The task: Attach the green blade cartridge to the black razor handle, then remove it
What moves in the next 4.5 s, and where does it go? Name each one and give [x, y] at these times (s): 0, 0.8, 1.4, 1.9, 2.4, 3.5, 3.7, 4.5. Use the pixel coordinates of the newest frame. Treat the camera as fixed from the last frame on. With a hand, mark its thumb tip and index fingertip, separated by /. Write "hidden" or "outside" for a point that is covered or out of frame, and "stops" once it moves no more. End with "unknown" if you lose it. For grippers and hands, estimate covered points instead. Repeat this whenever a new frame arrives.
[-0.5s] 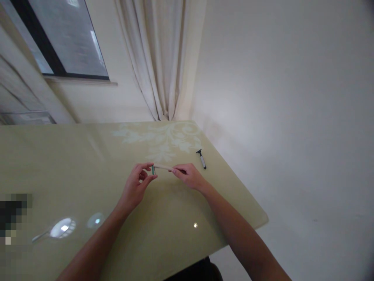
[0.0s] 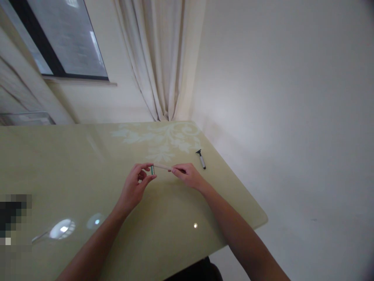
white toothbrush with dark bristles: [167, 169] [167, 172] [167, 172] [170, 169] [161, 174] [166, 173] stops

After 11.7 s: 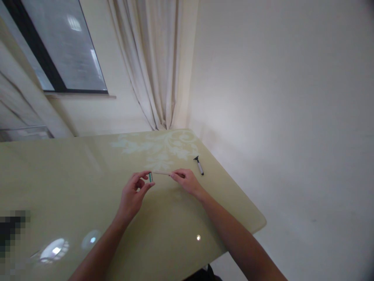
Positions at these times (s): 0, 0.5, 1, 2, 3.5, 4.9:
white toothbrush with dark bristles: [165, 174] [164, 177] [165, 177] [207, 160] hidden [200, 164]
green blade cartridge: [151, 178] [149, 177] [151, 179] [186, 167] [181, 169] [179, 167]
black and silver razor handle: [200, 166] [200, 166] [200, 166] [200, 166] [190, 165] [190, 167]
dark green blade cartridge: [196, 157] [196, 157] [196, 157] [196, 157] [186, 159] [186, 158]
left hand: [152, 181]/[150, 173] [152, 181]/[149, 172] [152, 181]/[150, 173] [189, 170]/[185, 165] [182, 171]/[180, 167] [180, 170]/[176, 163]
right hand: [169, 176]/[167, 179] [168, 178]/[166, 181] [168, 176]/[168, 181] [206, 161]/[204, 165] [188, 165]/[191, 168] [197, 163]/[195, 163]

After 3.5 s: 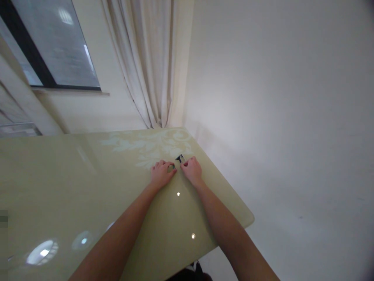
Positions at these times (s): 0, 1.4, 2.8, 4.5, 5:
green blade cartridge: [174, 167] [172, 165] [172, 166] [113, 179] [111, 178]
black and silver razor handle: [182, 163] [183, 165] [183, 165] [141, 171] [128, 174]
dark green blade cartridge: [179, 157] [179, 157] [179, 157] [136, 165] [125, 167]
left hand: [175, 169]/[173, 165] [173, 168]/[170, 161] [150, 191]/[141, 196] [114, 180]/[113, 175] [112, 181]/[114, 176]
right hand: [182, 164]/[184, 166] [190, 161]/[189, 161] [158, 194]/[162, 196] [145, 175]/[142, 173] [128, 179]/[128, 175]

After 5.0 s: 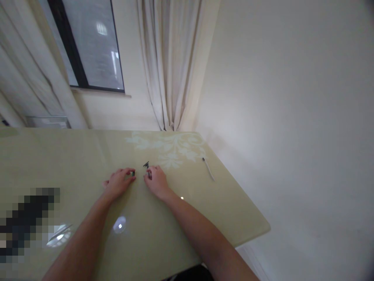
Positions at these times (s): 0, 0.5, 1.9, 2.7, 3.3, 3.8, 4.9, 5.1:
white toothbrush with dark bristles: [209, 169] [208, 167] [163, 171] stops
black and silver razor handle: [148, 171] [145, 175] [145, 175] [145, 172] [178, 179] [176, 188] stops
dark green blade cartridge: [146, 164] [144, 164] [144, 164] [147, 161] [173, 167] [167, 182] [168, 183] [164, 181]
left hand: [133, 176]/[134, 172] [143, 172]/[139, 178] [140, 176]/[136, 186] [148, 178]/[143, 185] [161, 177]/[162, 175] [170, 189]/[170, 176] [170, 192]/[168, 179] [168, 188]/[166, 176]
right hand: [147, 176]/[147, 172] [207, 165]/[207, 163] [173, 179]/[173, 176] [169, 178]/[168, 180] [174, 177]/[173, 185] [173, 182]/[177, 196] stops

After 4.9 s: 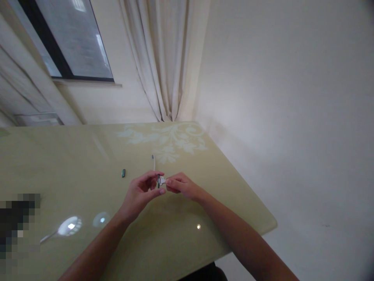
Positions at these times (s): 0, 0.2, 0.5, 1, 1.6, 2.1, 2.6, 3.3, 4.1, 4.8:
green blade cartridge: [123, 173] [123, 173] [123, 173] [123, 173] [123, 173] [123, 173] [124, 171] [165, 179] [163, 183] [159, 173]
black and silver razor handle: [171, 184] [169, 184] [180, 173] [198, 156] [203, 155] [195, 157] [183, 167] [176, 174] [174, 182] [175, 176]
dark green blade cartridge: [159, 182] [155, 179] [160, 178] [185, 163] [187, 160] stops
left hand: [165, 190]/[163, 175] [162, 186]/[160, 172] [165, 185]/[163, 171] [188, 167]/[185, 160] [188, 163]/[186, 158] [176, 166]/[174, 167] [124, 173]/[121, 169] [168, 184]/[167, 171] [167, 183]/[168, 185] [160, 180]/[162, 167]
right hand: [165, 181]/[176, 192] [165, 181]/[175, 192] [177, 164]/[180, 181] [200, 145]/[197, 159] [205, 144]/[202, 158] [196, 146]/[194, 161] [181, 156]/[178, 170] [167, 177]/[167, 180] [167, 186]/[165, 181] [168, 177]/[166, 179]

